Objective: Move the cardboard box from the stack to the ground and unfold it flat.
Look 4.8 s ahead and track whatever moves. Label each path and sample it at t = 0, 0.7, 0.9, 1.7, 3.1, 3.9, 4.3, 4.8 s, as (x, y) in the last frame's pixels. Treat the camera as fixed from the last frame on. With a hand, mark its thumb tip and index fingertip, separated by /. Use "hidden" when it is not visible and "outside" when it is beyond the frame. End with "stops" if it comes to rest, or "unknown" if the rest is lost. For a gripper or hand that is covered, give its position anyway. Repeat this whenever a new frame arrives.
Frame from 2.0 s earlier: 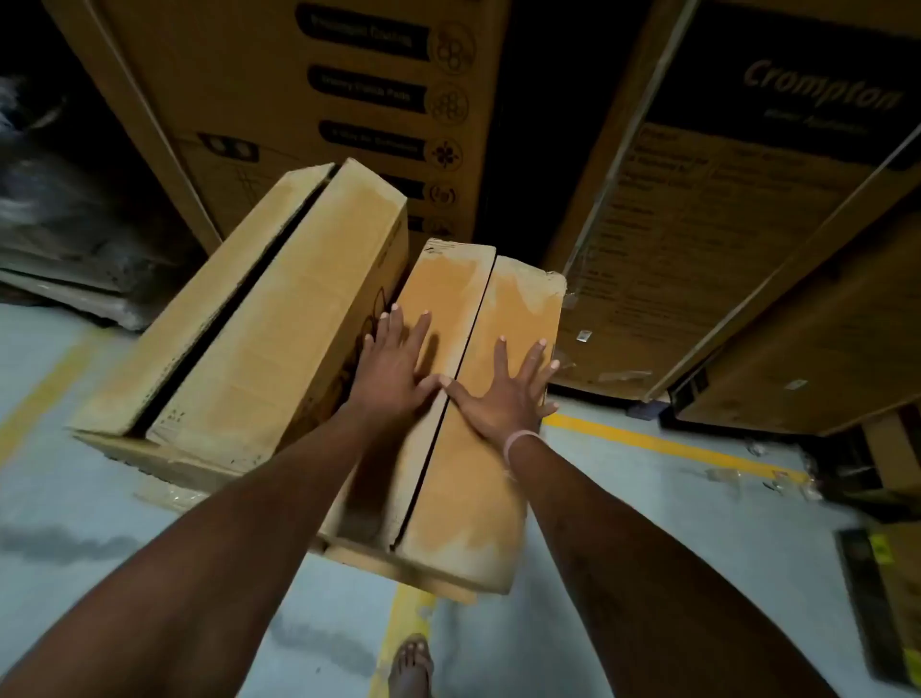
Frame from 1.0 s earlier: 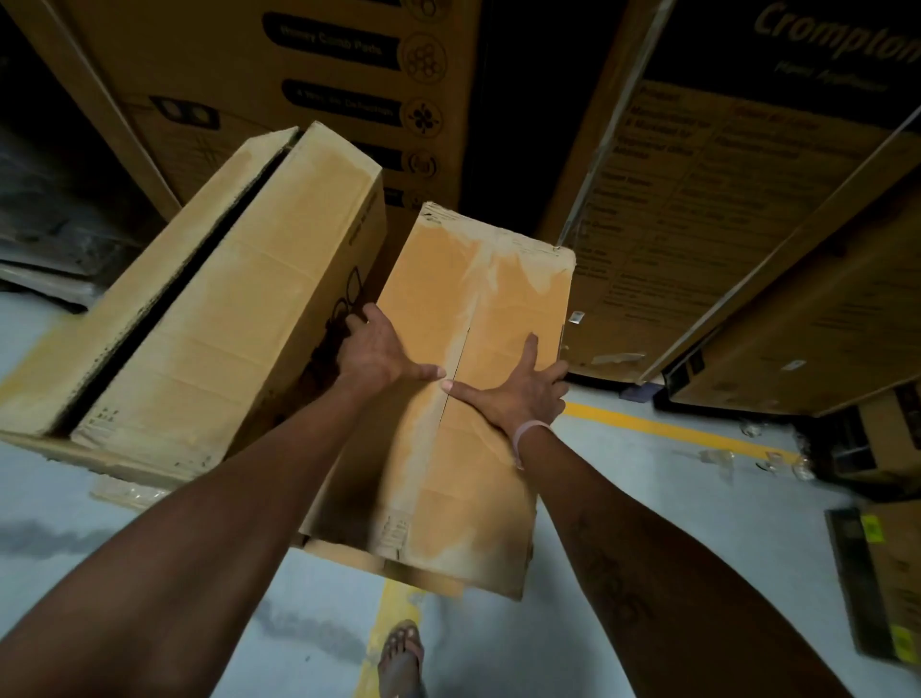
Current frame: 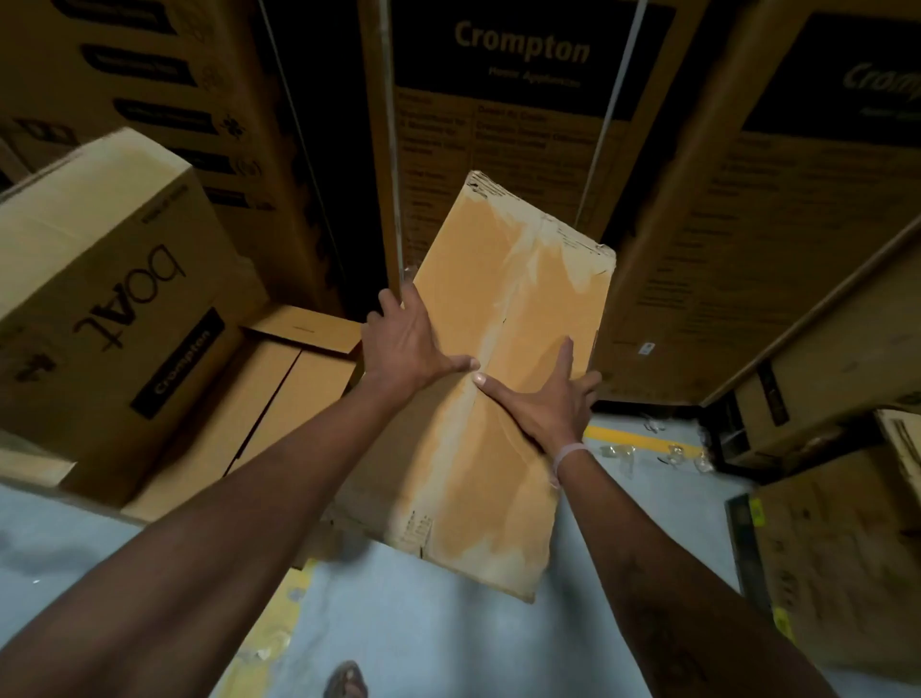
cardboard box with torn pale patches: (472, 381) (445, 460) (451, 470) (480, 503) (501, 528) (486, 517) (489, 519) (487, 538)
left hand: (480, 365)/(408, 294) (438, 454)/(400, 416) (443, 459)/(407, 429) (477, 476)/(446, 442) (492, 495)/(503, 469) (453, 486)/(439, 461) (460, 491)/(445, 465) (462, 490)/(445, 465)
right hand: (478, 374)/(571, 338) (445, 462)/(505, 425) (448, 467)/(500, 433) (476, 488)/(520, 450) (559, 498)/(566, 481) (541, 515)/(553, 493) (517, 508)/(525, 494) (497, 606)/(489, 563)

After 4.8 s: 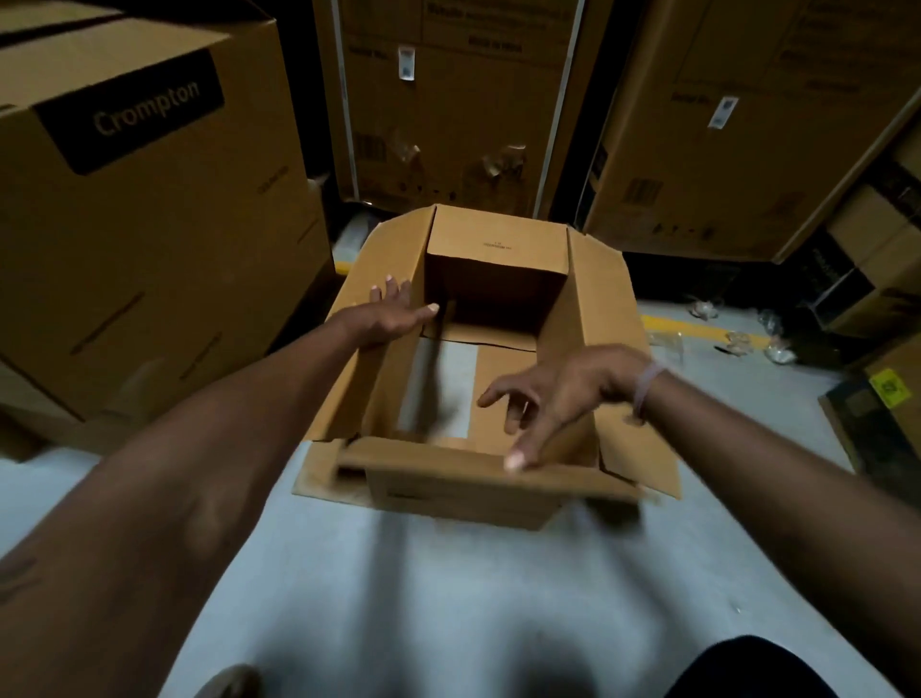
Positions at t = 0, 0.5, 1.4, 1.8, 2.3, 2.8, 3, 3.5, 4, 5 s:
cardboard box with torn pale patches: (482, 374) (479, 412) (490, 406) (488, 422) (481, 422) (465, 380) (486, 359) (473, 369) (447, 366) (469, 359)
left hand: (434, 311)/(405, 286) (423, 332)/(409, 287) (448, 360)/(432, 282) (447, 358)/(432, 280) (481, 355)/(470, 286) (711, 372)/(654, 287) (723, 286)/(661, 215) (487, 278)/(475, 221) (449, 314)/(460, 262) (532, 344)/(531, 330)
right hand: (511, 461)/(487, 408) (445, 552)/(434, 486) (577, 305)/(611, 240) (572, 329)/(611, 263) (631, 377)/(630, 425) (668, 279)/(657, 279) (683, 201)/(676, 207) (474, 232)/(462, 229) (543, 339)/(605, 368) (650, 366)/(641, 369)

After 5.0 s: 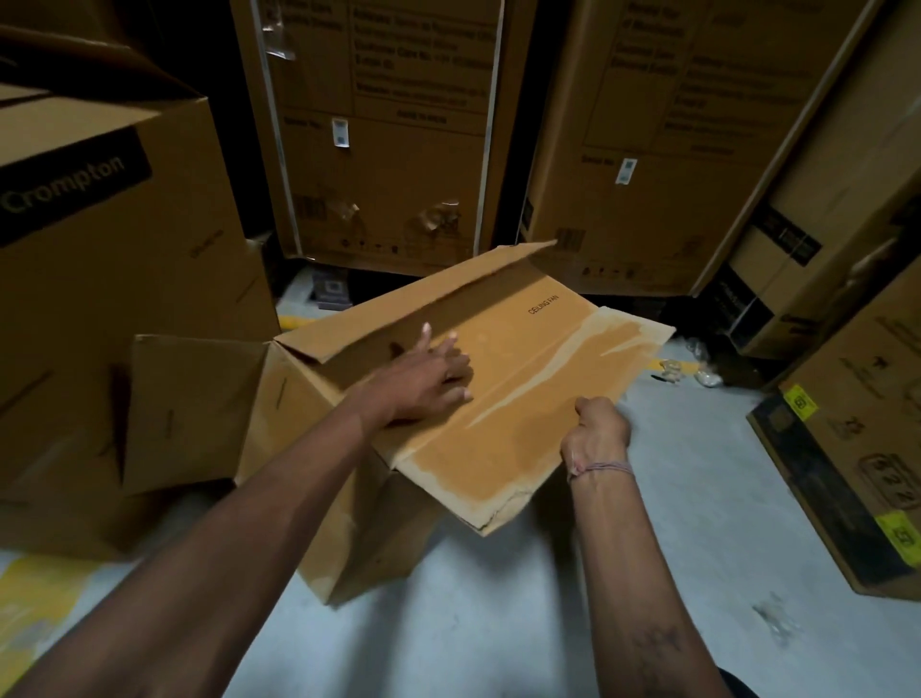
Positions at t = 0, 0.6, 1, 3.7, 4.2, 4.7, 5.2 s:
cardboard box with torn pale patches: (410, 410) (476, 425) (477, 445) (476, 440) (442, 439) (444, 441) (453, 446)
left hand: (469, 391)/(469, 377) (496, 404)/(500, 379) (477, 377)/(483, 363) (419, 504)/(415, 476) (407, 521)/(398, 488) (404, 532)/(396, 497) (382, 516)/(374, 478)
right hand: (579, 404)/(574, 407) (599, 405)/(595, 406) (635, 357)/(575, 349) (484, 512)/(488, 504) (459, 530)/(446, 539) (425, 531)/(454, 478) (425, 533)/(456, 478)

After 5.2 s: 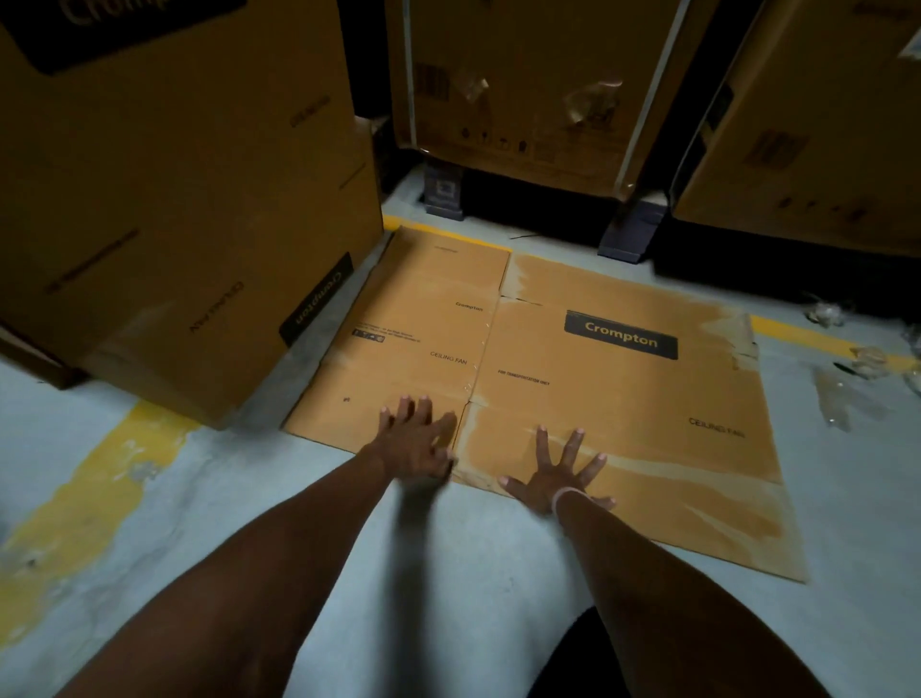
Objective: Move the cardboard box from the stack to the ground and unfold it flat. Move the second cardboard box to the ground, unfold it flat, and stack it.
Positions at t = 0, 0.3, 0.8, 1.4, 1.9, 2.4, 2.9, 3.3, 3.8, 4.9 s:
cardboard box with torn pale patches: (547, 396) (539, 389) (529, 392) (532, 368) (530, 345) (540, 337) (528, 336) (499, 361) stops
clean brown Crompton cardboard box: (151, 101) (151, 101) (151, 101) (151, 101) (151, 101) (151, 101) (151, 101) (151, 101) (151, 101) outside
left hand: (453, 452)/(451, 410) (447, 462)/(438, 399) (439, 466)/(434, 397) (440, 466)/(434, 393) (442, 460)/(435, 391) (444, 459)/(434, 393) (442, 454)/(432, 387) (403, 401)/(417, 338) (190, 191)/outside outside
right hand: (495, 482)/(542, 431) (494, 482)/(540, 430) (481, 486)/(533, 442) (478, 480)/(560, 429) (474, 466)/(560, 423) (484, 464)/(563, 427) (482, 483)/(549, 409) (465, 470)/(521, 381) (243, 264)/(343, 82) outside

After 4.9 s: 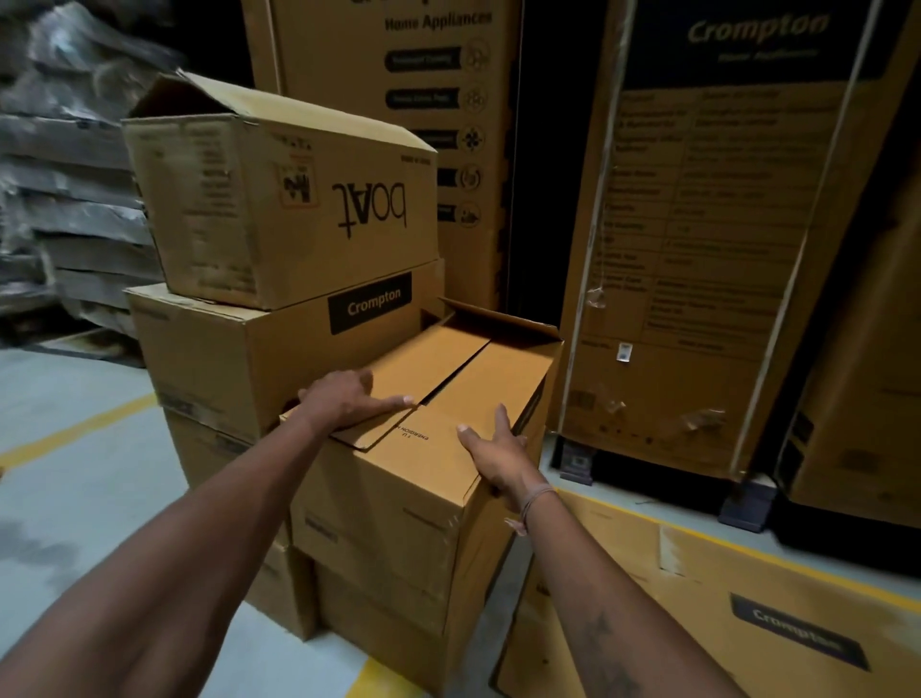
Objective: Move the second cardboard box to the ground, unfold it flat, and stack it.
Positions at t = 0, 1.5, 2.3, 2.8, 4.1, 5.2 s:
clean brown Crompton cardboard box: (424, 446) (707, 657) outside outside outside (738, 696)
left hand: (414, 397)/(371, 395) (699, 621)/(612, 560) outside/(649, 622) (669, 651)/(716, 611) (619, 665)/(606, 602) (628, 681)/(620, 616)
right hand: (462, 422)/(504, 405) (757, 662)/(804, 599) outside outside/(786, 696) outside outside

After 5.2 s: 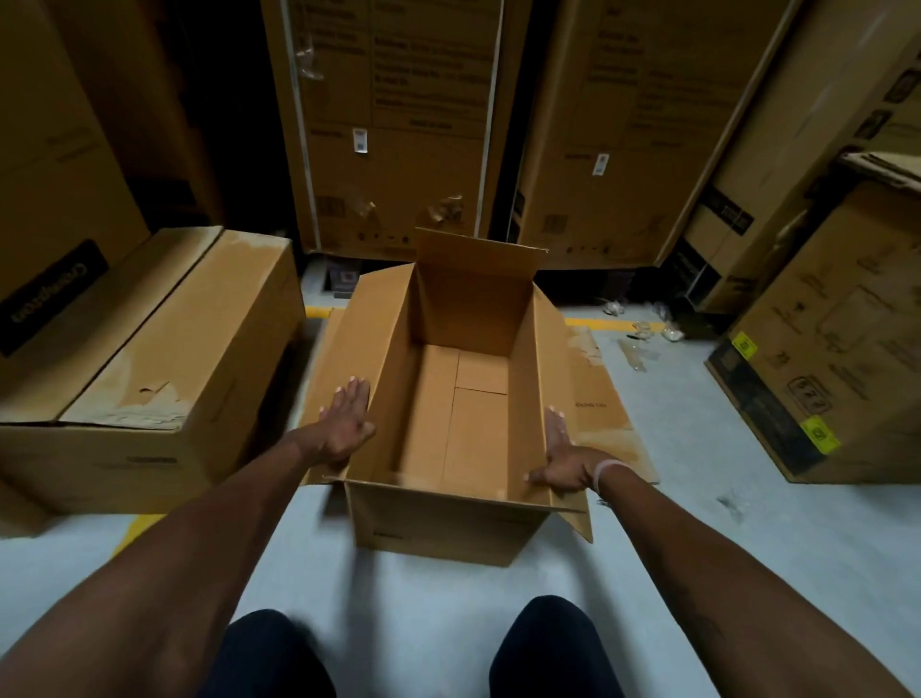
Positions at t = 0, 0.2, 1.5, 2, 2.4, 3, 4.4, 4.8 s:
clean brown Crompton cardboard box: (453, 403) (457, 400) (449, 394) (461, 398) (448, 404) (519, 388) (473, 372) (451, 370)
left hand: (373, 425)/(366, 382) (378, 415)/(373, 360) (402, 368)/(392, 320) (440, 385)/(425, 335) (595, 435)/(571, 361) (493, 409)/(471, 318) (437, 420)/(502, 391) (501, 448)/(498, 404)
right hand: (525, 482)/(549, 409) (513, 432)/(545, 381) (497, 330)/(513, 274) (563, 407)/(624, 413) (592, 337)/(586, 340) (436, 280)/(441, 289) (590, 432)/(593, 428) (510, 444)/(508, 437)

